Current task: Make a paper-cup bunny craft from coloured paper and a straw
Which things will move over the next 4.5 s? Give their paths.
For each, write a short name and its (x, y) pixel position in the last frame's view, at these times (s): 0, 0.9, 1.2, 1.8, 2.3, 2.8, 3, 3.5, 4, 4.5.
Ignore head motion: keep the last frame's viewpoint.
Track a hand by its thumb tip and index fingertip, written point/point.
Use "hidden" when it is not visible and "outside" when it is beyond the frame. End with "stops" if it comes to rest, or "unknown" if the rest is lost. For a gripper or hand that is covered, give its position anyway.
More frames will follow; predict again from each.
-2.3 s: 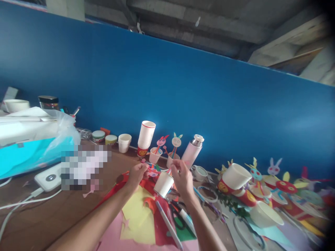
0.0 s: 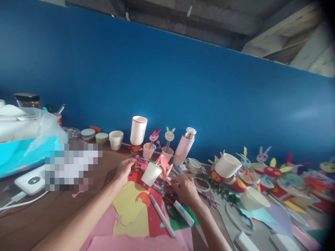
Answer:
white paper cup with pink paper bunny and straw: (152, 174) (153, 173) (153, 172) (154, 175) (153, 176) (152, 181) (152, 182) (159, 176) (159, 175) hidden
right hand: (174, 183)/(171, 183) (173, 185)/(170, 189) (173, 185)/(171, 189) (175, 181)/(173, 185) (175, 178)/(172, 181) (145, 163)/(144, 165) (143, 162)/(141, 163) (143, 163)/(142, 162) (143, 162)/(142, 164) (145, 159)/(145, 161)

